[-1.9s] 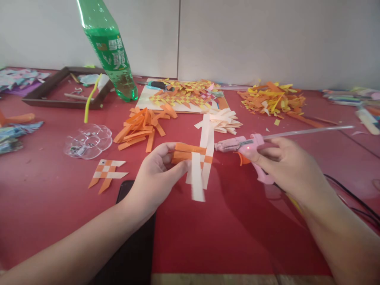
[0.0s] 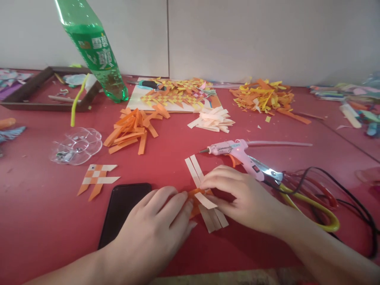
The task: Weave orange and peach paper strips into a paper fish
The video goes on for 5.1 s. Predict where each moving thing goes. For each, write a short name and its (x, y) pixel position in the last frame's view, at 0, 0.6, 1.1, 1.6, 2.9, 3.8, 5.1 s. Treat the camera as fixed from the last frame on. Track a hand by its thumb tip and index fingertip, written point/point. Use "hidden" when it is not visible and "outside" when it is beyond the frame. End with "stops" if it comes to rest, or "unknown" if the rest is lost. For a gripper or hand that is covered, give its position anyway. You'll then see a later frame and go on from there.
left hand: (191, 217)/(190, 206) (195, 220)/(192, 212) (195, 222)/(193, 212) (195, 224)/(195, 199) (199, 225)/(196, 198) (191, 222)/(199, 197) (202, 249)/(199, 195)
right hand: (205, 195)/(201, 195) (197, 188)/(200, 193) (199, 185)/(202, 188) (205, 184)/(204, 188) (203, 184)/(203, 188) (223, 194)/(200, 193) (213, 191)/(201, 190)

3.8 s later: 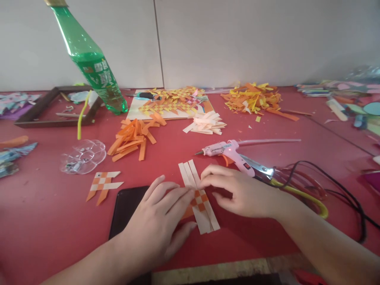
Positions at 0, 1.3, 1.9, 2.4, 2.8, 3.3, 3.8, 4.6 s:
woven orange and peach paper strips: (198, 199) (194, 196) (198, 198) (200, 207) (197, 210) (193, 206) stops
left hand: (189, 219)/(196, 195) (198, 240)/(193, 192) (179, 198)/(182, 188) (186, 214)/(190, 185) (182, 204)/(193, 194) (188, 223)/(187, 199) (183, 205)/(187, 200) (185, 212)/(187, 204)
right hand: (218, 192)/(197, 192) (207, 188)/(195, 188) (205, 185)/(203, 186) (206, 184)/(205, 191) (204, 190)/(202, 190) (197, 224)/(196, 197) (195, 202)/(195, 201) (201, 195)/(199, 201)

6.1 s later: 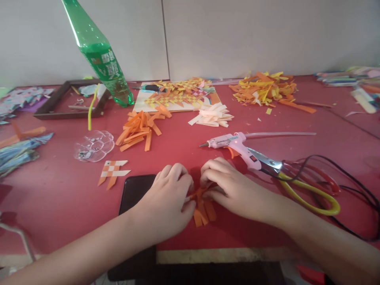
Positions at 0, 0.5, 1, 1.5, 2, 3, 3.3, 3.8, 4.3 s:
woven orange and peach paper strips: (201, 202) (203, 182) (202, 175) (201, 177) (199, 177) (199, 183) (204, 191) (203, 182) (200, 175)
left hand: (187, 196)/(189, 194) (199, 171)/(194, 157) (201, 169)/(198, 163) (200, 174)/(198, 162) (199, 178)/(201, 171) (200, 170)/(194, 175) (206, 179)/(198, 165) (208, 186)/(193, 155) (204, 177)/(193, 156)
right hand: (208, 191)/(209, 192) (209, 171)/(207, 168) (202, 181)/(202, 167) (206, 173)/(202, 171) (208, 175)/(202, 176) (208, 178)/(202, 162) (212, 172)/(208, 176) (217, 161)/(236, 181) (220, 167)/(217, 163)

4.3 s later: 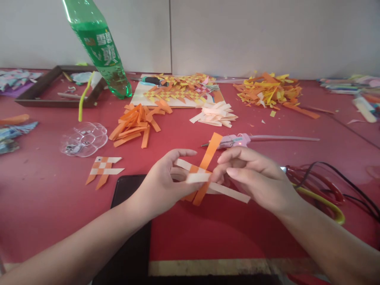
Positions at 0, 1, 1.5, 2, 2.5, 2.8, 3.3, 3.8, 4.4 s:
woven orange and peach paper strips: (202, 178) (204, 180) (206, 181) (206, 179) (204, 175) (207, 180) (207, 176) (193, 152) (197, 152)
pink hot glue gun: (239, 142) (239, 142) (239, 142) (239, 142) (239, 142) (239, 142) (239, 142) (241, 143) (269, 115)
left hand: (206, 180)/(194, 156) (205, 169)/(197, 169) (208, 175)/(196, 166) (205, 172)/(195, 159) (203, 170)/(198, 164) (207, 179)/(207, 168) (199, 172)/(202, 161) (180, 152)/(180, 141) (193, 160)/(189, 147)
right hand: (225, 170)/(221, 166) (213, 176)/(214, 181) (212, 176)/(216, 185) (216, 174)/(221, 184) (215, 169)/(222, 173) (209, 180)/(208, 169) (221, 204)/(223, 181) (241, 148)/(248, 143) (262, 133)/(284, 115)

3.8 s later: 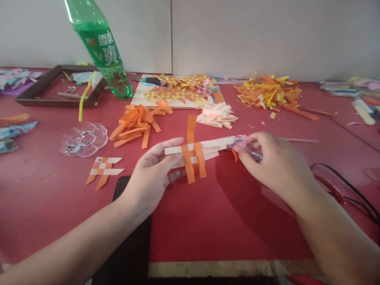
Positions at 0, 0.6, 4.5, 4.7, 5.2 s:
woven orange and peach paper strips: (194, 154) (197, 153) (197, 164) stops
pink hot glue gun: (241, 145) (269, 117) (232, 158) (229, 159) (226, 160)
left hand: (180, 153)/(180, 142) (193, 161)/(190, 148) (190, 195)/(189, 171) (188, 188)/(188, 171) (180, 178)/(188, 174)
right hand: (241, 149)/(248, 145) (262, 134)/(284, 117) (240, 164)/(237, 166) (238, 167)/(242, 167) (235, 167)/(247, 165)

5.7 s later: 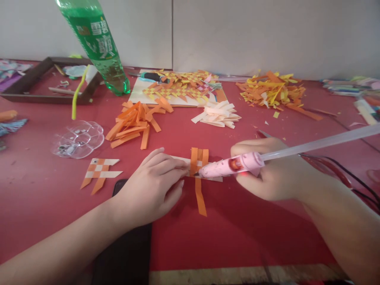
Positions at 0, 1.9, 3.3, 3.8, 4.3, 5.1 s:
woven orange and peach paper strips: (198, 167) (198, 165) (194, 167) (194, 172) (194, 174) (196, 191)
pink hot glue gun: (235, 165) hidden (249, 141) stops
left hand: (179, 180)/(189, 176) (185, 187)/(190, 173) (185, 191)/(189, 170) (190, 205)/(190, 181) (204, 240)/(203, 196) (201, 248)/(198, 203)

